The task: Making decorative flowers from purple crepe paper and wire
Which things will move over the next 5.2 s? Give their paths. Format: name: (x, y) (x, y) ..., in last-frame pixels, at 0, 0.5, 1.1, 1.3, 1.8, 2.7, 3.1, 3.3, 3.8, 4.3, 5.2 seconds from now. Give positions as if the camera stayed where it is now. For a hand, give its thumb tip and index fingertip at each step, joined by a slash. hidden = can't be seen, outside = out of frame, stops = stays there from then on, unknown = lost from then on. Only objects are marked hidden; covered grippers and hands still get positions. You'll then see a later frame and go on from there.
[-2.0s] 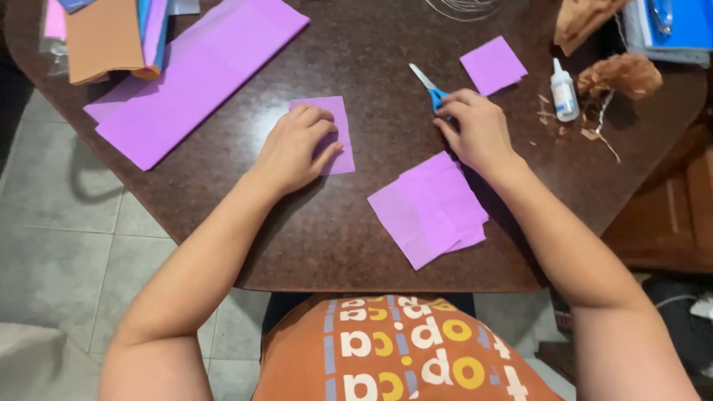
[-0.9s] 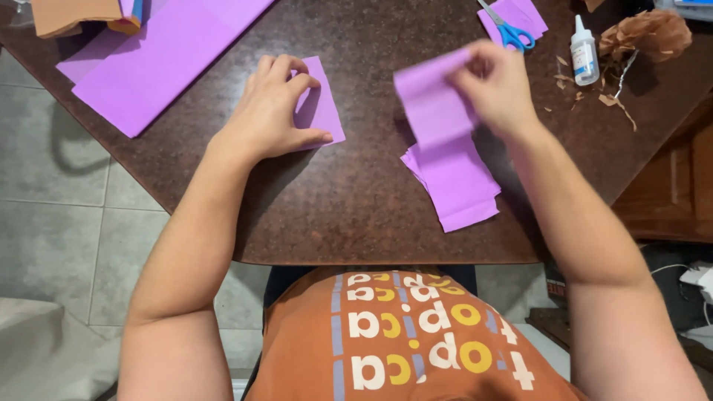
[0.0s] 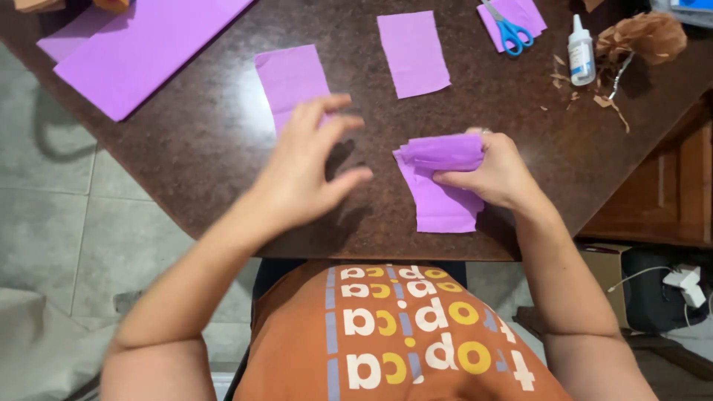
loose bunch of purple paper rectangles: (441, 178) (363, 181) (315, 174) (304, 175) (226, 168) (336, 144) (317, 146) (322, 143) (329, 148) (291, 149) (293, 161)
purple crepe paper rectangle: hidden hidden hidden hidden (306, 139) (295, 77) stops
purple crepe paper rectangle: hidden hidden hidden hidden hidden hidden (370, 125) (420, 57) (397, 44) stops
purple crepe paper rectangle: hidden hidden hidden hidden hidden hidden hidden hidden hidden (388, 143) (386, 181)
left hand: (371, 173)/(359, 125) (364, 173)/(368, 175) (313, 175)/(310, 167) (300, 175)/(296, 168) (217, 180)/(231, 189) (330, 149)/(328, 168) (324, 160)/(322, 166) (316, 156)/(308, 172) (328, 157)/(324, 156) (294, 161)/(287, 164) (295, 170)/(293, 169)
right hand: (436, 179)/(450, 163) (392, 168)/(407, 164) (423, 154)/(428, 131) (413, 149)/(440, 107) (311, 124)/(324, 129) (369, 130)/(379, 104) (386, 110)/(392, 100) (437, 31)/(441, 31) (365, 137)/(377, 111) (417, 140)/(436, 102) (347, 140)/(350, 121)

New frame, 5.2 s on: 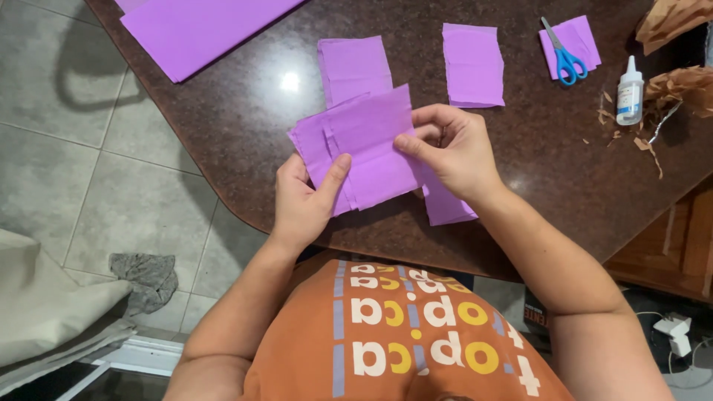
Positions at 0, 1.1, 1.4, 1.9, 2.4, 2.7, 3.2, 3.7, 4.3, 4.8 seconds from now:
loose bunch of purple paper rectangles: (351, 153) (369, 143) (365, 149) (382, 150) (391, 156) (364, 150) (343, 144) (318, 136) (347, 128) (366, 152)
purple crepe paper rectangle: (377, 143) (365, 64) (365, 64) (365, 64) (365, 64) (365, 64) (365, 64) (365, 64) hidden hidden
purple crepe paper rectangle: hidden hidden (474, 92) (479, 61) (479, 61) (479, 61) (479, 61) (479, 61) (479, 61) hidden
purple crepe paper rectangle: hidden hidden hidden hidden hidden (447, 154) (456, 174) (464, 181) stops
purple crepe paper rectangle: hidden hidden hidden hidden hidden hidden hidden (390, 127) (392, 67) (392, 67)
left hand: (343, 162)/(339, 160) (367, 152)/(351, 153) (365, 152)/(357, 152) (383, 161)/(373, 155) (380, 180)/(366, 173) (362, 167)/(358, 174) (334, 157)/(332, 161) (310, 142)/(297, 191) (337, 137)/(307, 188) (368, 155)/(357, 139)
right hand: (399, 141)/(404, 123) (403, 133)/(411, 106) (487, 73)/(492, 65) (413, 146)/(423, 125) (430, 151)/(443, 119) (447, 148)/(454, 137) (461, 157)/(502, 116) (394, 123)/(393, 95) (386, 95)/(393, 109) (487, 43)/(506, 46)

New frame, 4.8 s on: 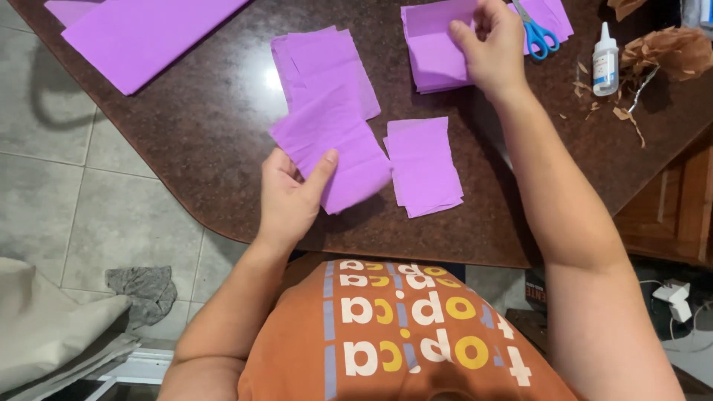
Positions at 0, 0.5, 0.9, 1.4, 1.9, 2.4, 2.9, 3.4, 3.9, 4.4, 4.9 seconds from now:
loose bunch of purple paper rectangles: (332, 150) (360, 159) (336, 161) (281, 148) (279, 148) (327, 141) (349, 151) (336, 152) (345, 112) (337, 36) (337, 36)
purple crepe paper rectangle: hidden (400, 158) (423, 163) (413, 179) (413, 179) (413, 179) (413, 179) hidden hidden hidden hidden
purple crepe paper rectangle: hidden hidden hidden (352, 127) (335, 73) (335, 73) (335, 73) (335, 73) hidden hidden hidden
purple crepe paper rectangle: hidden hidden hidden hidden hidden (436, 65) (448, 30) stops
purple crepe paper rectangle: hidden hidden hidden hidden hidden hidden hidden (447, 162) (425, 164) hidden hidden
left hand: (333, 155)/(322, 138) (370, 171)/(351, 154) (352, 167)/(330, 146) (299, 148)/(285, 145) (315, 151)/(279, 126) (329, 145)/(307, 124) (365, 161)/(326, 123) (344, 151)/(316, 114) (342, 97)/(327, 42) (355, 129)/(356, 94) (414, 166)/(412, 120)
right hand: (453, 24)/(472, 26) (401, 151)/(412, 156) (430, 158)/(453, 150) (366, 101)/(369, 102) (349, 110)/(356, 112) (455, 35)/(467, 20) (411, 115)/(409, 113) (465, 148)/(474, 147) (444, 156)/(476, 127) (423, 200)/(429, 172) (442, 149)/(449, 110)

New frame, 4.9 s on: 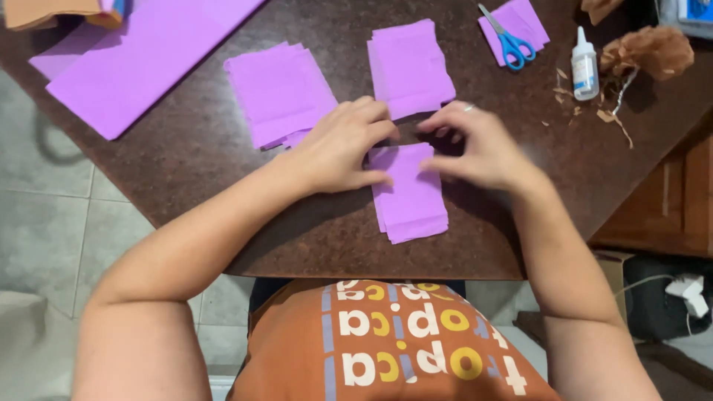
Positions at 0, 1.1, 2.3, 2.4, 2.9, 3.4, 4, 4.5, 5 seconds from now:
small stack of purple paper rectangles: (409, 193) (410, 123) (414, 109) (413, 107) (413, 112) (415, 114) (418, 106) (418, 114) (416, 117)
left hand: (392, 187)/(387, 143) (397, 121)/(384, 112) (376, 96)/(368, 91) (379, 97)/(370, 85) (371, 105)/(370, 94) (384, 111)/(377, 86) (368, 105)/(365, 104) (382, 106)/(380, 83) (376, 102)/(375, 83)
right hand: (419, 168)/(423, 130) (433, 114)/(437, 105) (444, 103)/(455, 96) (446, 102)/(456, 93) (439, 108)/(446, 99) (435, 112)/(444, 105) (443, 98)/(455, 96) (434, 111)/(444, 102) (431, 114)/(446, 103)

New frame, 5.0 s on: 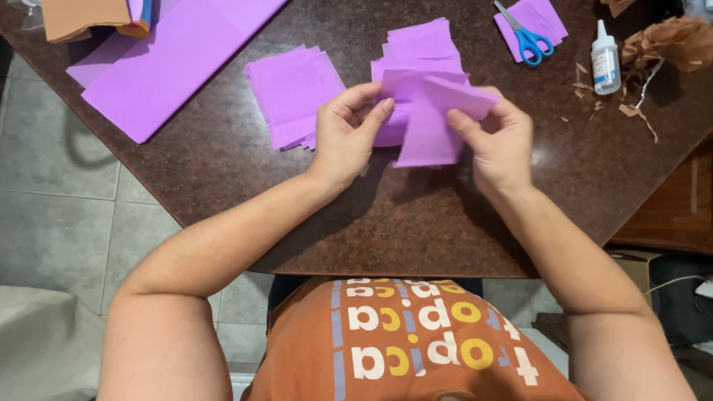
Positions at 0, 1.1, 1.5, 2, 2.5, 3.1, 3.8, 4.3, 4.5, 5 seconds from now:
small stack of purple paper rectangles: (431, 115) (431, 155) (425, 177) (428, 156) (428, 157) (431, 169) (423, 175) (414, 182) (415, 181) (410, 174)
left hand: (391, 102)/(390, 83) (400, 166)/(395, 128) (414, 184)/(416, 157) (402, 156)/(400, 142) (383, 147)/(382, 134) (389, 166)/(393, 162) (391, 165)/(374, 123) (385, 165)/(374, 121) (414, 219)/(415, 194) (412, 208)/(426, 196)
right hand: (446, 112)/(461, 100) (456, 157)/(461, 149) (435, 174)/(445, 144) (447, 161)/(451, 153) (458, 162)/(459, 146) (467, 173)/(470, 165) (456, 173)/(466, 162) (443, 177)/(477, 135) (443, 158)/(443, 151) (415, 158)/(399, 147)

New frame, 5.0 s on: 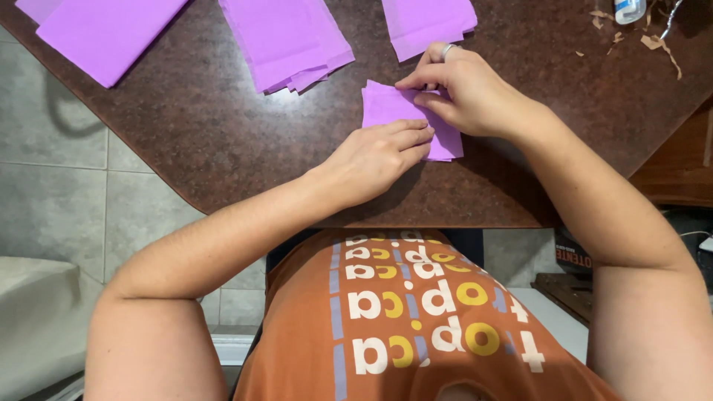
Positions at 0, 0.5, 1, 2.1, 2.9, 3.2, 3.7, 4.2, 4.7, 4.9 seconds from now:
small stack of purple paper rectangles: (412, 120) (411, 127) (417, 130) (410, 148) (405, 144) (404, 144) (402, 183) stops
left hand: (414, 157)/(429, 144) (417, 163)/(430, 154) (406, 162)/(412, 132) (412, 122)/(410, 79) (395, 141)/(397, 108) (401, 179)/(399, 171) (403, 238)/(400, 227) (356, 180)/(357, 167) (340, 175)/(345, 145) (336, 178)/(340, 146)
right hand: (417, 102)/(400, 89) (404, 88)/(374, 93) (440, 69)/(423, 69) (442, 150)/(468, 114) (409, 118)/(412, 95) (420, 129)/(425, 117) (417, 234)/(416, 223) (457, 193)/(452, 168) (454, 175)/(453, 141) (460, 177)/(459, 143)

